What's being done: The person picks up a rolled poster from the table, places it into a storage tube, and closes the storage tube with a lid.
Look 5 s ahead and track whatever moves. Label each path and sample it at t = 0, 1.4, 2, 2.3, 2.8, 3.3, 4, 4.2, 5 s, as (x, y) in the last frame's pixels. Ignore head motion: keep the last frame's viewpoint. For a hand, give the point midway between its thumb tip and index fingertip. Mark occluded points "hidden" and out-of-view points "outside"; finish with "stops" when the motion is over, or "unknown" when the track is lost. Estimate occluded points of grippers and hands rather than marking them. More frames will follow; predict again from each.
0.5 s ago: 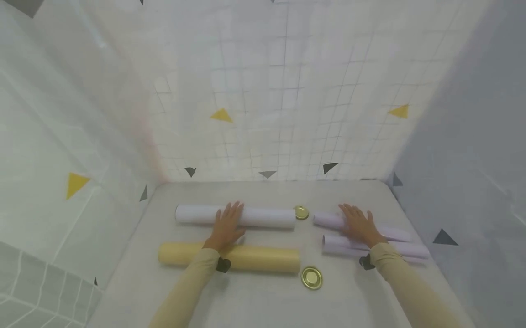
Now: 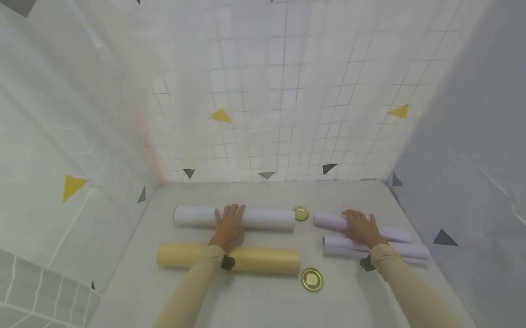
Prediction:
rolled lavender poster: (362, 227) (356, 221) (346, 218) (343, 216) (338, 214) (332, 211) (323, 210) stops
right hand: (350, 223) (346, 218) (336, 215) (335, 215) (331, 213) (322, 211) (313, 211) (311, 212) (324, 213)

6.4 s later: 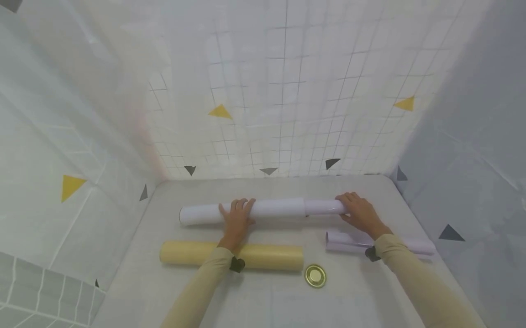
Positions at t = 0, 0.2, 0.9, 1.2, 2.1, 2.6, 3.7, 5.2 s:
rolled lavender poster: (323, 207) (322, 207) (317, 208) (316, 208) (312, 208) (314, 208) (312, 200) hidden
right hand: (345, 207) (342, 207) (329, 207) (324, 208) (313, 210) (315, 207) (322, 190) (318, 192)

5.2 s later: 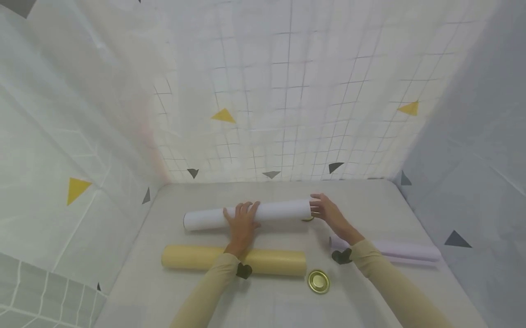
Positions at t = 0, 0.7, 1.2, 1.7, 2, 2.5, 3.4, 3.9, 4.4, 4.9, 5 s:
gold metal lid: (307, 219) (307, 219) (310, 220) (309, 222) (310, 222) (313, 221) (312, 216) (315, 208) (315, 204) (310, 207) (310, 208)
right hand: (321, 196) (318, 212) (313, 217) (313, 222) (314, 221) (320, 224) (316, 217) (319, 205) (317, 200) (313, 198) (312, 197)

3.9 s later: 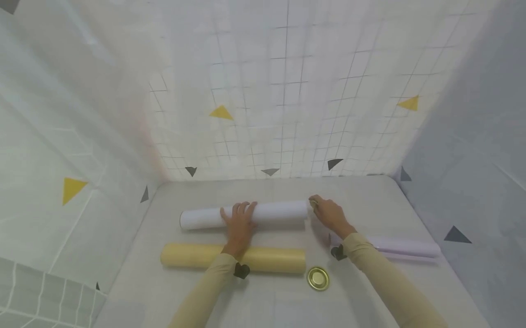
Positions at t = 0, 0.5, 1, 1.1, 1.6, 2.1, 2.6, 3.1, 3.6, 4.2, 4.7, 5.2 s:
right hand: (318, 203) (316, 197) (312, 196) (312, 195) (309, 196) (306, 196) (304, 196) (302, 196) (303, 193) (304, 194) (305, 200) (307, 205)

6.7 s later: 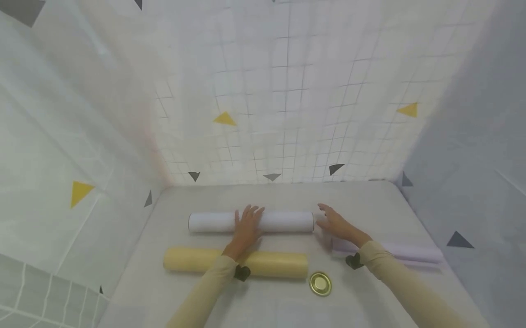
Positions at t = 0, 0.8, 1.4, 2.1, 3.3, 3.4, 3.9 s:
yellow storage tube: (236, 262) (236, 262) (236, 262) (237, 257) (243, 249) stops
rolled lavender poster: (386, 252) (386, 251) (388, 251) (382, 249) (366, 248) stops
left hand: (268, 220) (278, 251) (278, 266) (279, 254) (285, 246) stops
right hand: (323, 212) (349, 245) (355, 245) (343, 240) (327, 244) (327, 244) (325, 236)

